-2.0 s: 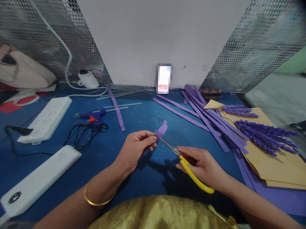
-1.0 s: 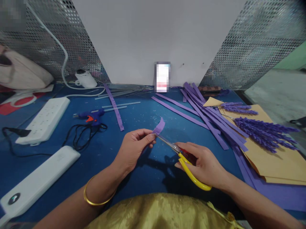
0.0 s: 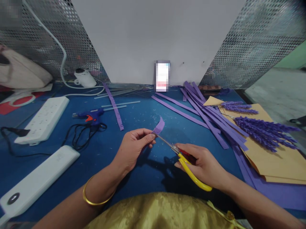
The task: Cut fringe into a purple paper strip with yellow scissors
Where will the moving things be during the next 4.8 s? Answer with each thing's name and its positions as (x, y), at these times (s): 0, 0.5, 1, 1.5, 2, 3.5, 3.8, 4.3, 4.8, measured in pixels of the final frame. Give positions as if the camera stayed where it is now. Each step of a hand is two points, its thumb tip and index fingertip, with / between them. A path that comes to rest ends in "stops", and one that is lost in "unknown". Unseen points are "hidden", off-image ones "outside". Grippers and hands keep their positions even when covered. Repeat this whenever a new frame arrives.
right hand: (175, 163)/(172, 153) (175, 163)/(175, 158) (175, 164)/(176, 160) (175, 163)/(175, 160) (174, 163)/(173, 156) (174, 162)/(173, 156) (174, 162)/(173, 155) (174, 162)/(172, 155) (175, 163)/(173, 157)

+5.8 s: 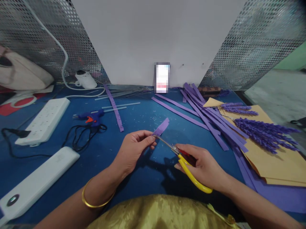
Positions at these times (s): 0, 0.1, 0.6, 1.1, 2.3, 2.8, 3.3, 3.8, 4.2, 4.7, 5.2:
right hand: (174, 165)/(172, 151) (174, 165)/(172, 150) (174, 165)/(172, 154) (174, 165)/(172, 157) (175, 165)/(171, 155) (175, 165)/(173, 158) (175, 165)/(172, 149) (175, 165)/(173, 156) (175, 165)/(174, 157) (174, 166)/(175, 161) (175, 164)/(174, 158)

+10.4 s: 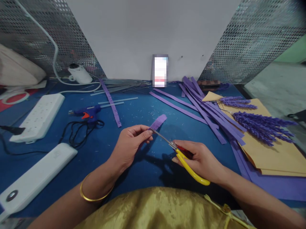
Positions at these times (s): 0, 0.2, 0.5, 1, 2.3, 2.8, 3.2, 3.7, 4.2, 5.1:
right hand: (172, 159)/(174, 157) (172, 159)/(174, 156) (171, 158)/(174, 156) (172, 157)/(176, 159) (172, 160)/(170, 149) (172, 160)/(170, 152) (171, 160)/(172, 155) (173, 158)/(170, 150) (173, 159)/(171, 156) (172, 159)/(171, 150)

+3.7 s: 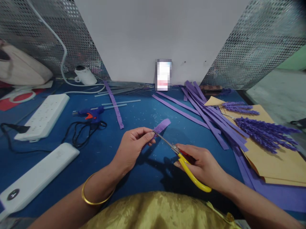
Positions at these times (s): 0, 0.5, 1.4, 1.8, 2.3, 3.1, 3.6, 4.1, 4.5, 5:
right hand: (175, 163)/(172, 154) (175, 163)/(173, 160) (174, 163)/(173, 154) (174, 163)/(172, 154) (175, 162)/(173, 155) (175, 163)/(176, 160) (175, 162)/(177, 163) (174, 163)/(172, 149) (175, 163)/(172, 148) (175, 162)/(173, 154)

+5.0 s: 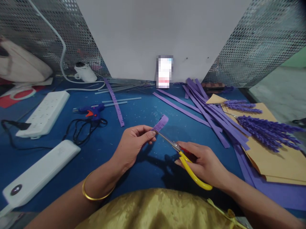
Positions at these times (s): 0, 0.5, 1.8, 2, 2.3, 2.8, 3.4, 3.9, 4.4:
yellow and red scissors: (183, 156) (183, 156) (184, 151) (186, 148) (190, 133) (188, 131) (190, 134) stops
purple paper strip: (158, 126) (158, 127) (159, 124) (159, 121) (159, 99) (162, 99) (163, 102) stops
left hand: (158, 132)/(157, 134) (158, 132)/(157, 134) (160, 128)/(158, 130) (160, 125)/(158, 125) (159, 107)/(157, 109) (161, 105)/(159, 108) (162, 107)/(159, 112) (163, 108)/(158, 112) (161, 108)/(161, 111)
right hand: (176, 160)/(174, 152) (175, 161)/(173, 152) (177, 157)/(175, 151) (178, 154)/(175, 145) (180, 139)/(179, 136) (179, 137)/(176, 127) (179, 141)/(178, 140) (181, 142)/(172, 135) (180, 142)/(176, 123)

